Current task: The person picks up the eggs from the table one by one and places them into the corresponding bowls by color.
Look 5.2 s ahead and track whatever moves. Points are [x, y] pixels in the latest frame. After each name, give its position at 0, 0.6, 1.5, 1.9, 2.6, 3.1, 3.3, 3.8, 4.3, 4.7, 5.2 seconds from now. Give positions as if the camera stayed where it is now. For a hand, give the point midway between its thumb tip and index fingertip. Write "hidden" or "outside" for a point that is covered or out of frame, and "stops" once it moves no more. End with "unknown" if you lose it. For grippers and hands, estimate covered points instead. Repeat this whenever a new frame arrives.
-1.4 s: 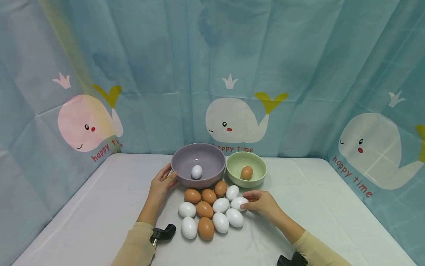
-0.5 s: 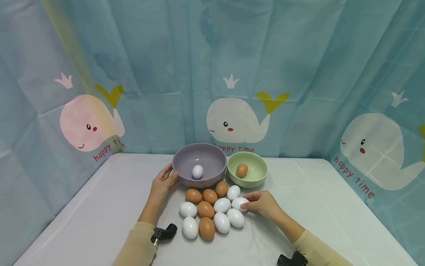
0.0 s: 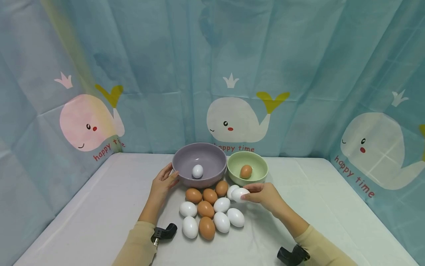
white egg: [240, 194] [227, 181] [215, 164] [212, 160] [207, 158] [205, 161] [204, 162] [203, 165] stops
right hand: [238, 195] [225, 180] [211, 163] [207, 159] [203, 158] [200, 160] [199, 163] [199, 164] stops

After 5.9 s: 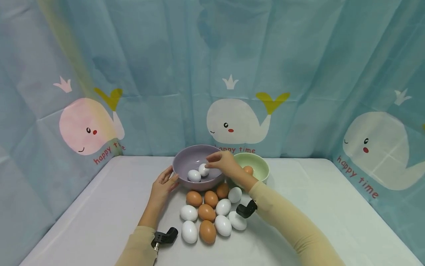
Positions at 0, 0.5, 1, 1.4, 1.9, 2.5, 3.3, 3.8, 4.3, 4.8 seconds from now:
white egg: [237, 221] [237, 221] [237, 221] [237, 221] [237, 221] [237, 221] [237, 220] [237, 220] [238, 217] [235, 204]
right hand: [201, 163] [219, 171] [234, 194] [235, 203] [234, 208] [232, 215] [232, 219] [232, 220] [233, 216] [230, 202]

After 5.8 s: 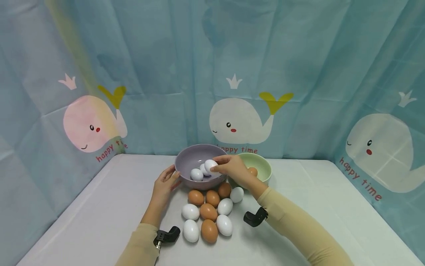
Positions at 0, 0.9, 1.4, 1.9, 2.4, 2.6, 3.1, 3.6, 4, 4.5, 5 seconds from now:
white egg: [212, 167] [205, 156] [206, 158] [206, 163] stops
right hand: [206, 165] [199, 156] [200, 157] [200, 164] [200, 166] [200, 166] [200, 163] [205, 160] [215, 168] [224, 181] [226, 192]

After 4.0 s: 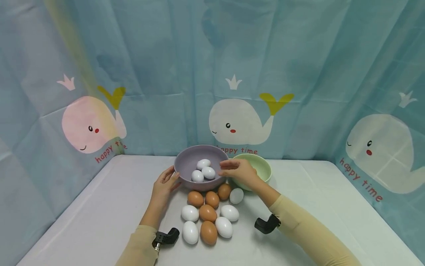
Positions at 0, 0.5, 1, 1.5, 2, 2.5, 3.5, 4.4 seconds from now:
right hand: [215, 169] [223, 182] [226, 193] [228, 201] [227, 207] [226, 211] [225, 214] [224, 206]

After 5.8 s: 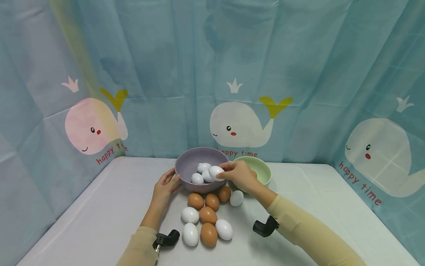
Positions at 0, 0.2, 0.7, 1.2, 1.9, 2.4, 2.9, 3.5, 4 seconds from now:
white egg: [216, 174] [215, 171] [215, 167] [214, 164] [209, 167] [207, 170] stops
right hand: [212, 172] [211, 170] [210, 166] [208, 164] [204, 167] [202, 170] [203, 172] [201, 169] [211, 174]

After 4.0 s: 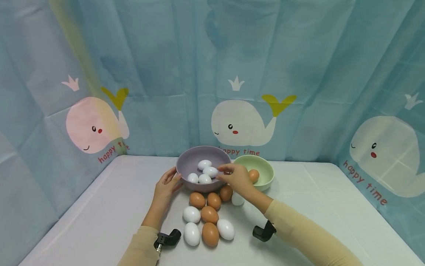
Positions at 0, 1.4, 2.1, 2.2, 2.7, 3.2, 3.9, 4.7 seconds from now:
white egg: [226, 229] [226, 229] [226, 229] [226, 229] [226, 228] [225, 228] [226, 227] [236, 210]
right hand: [212, 174] [222, 212] [221, 221] [221, 221] [221, 227] [222, 229] [223, 226] [234, 209]

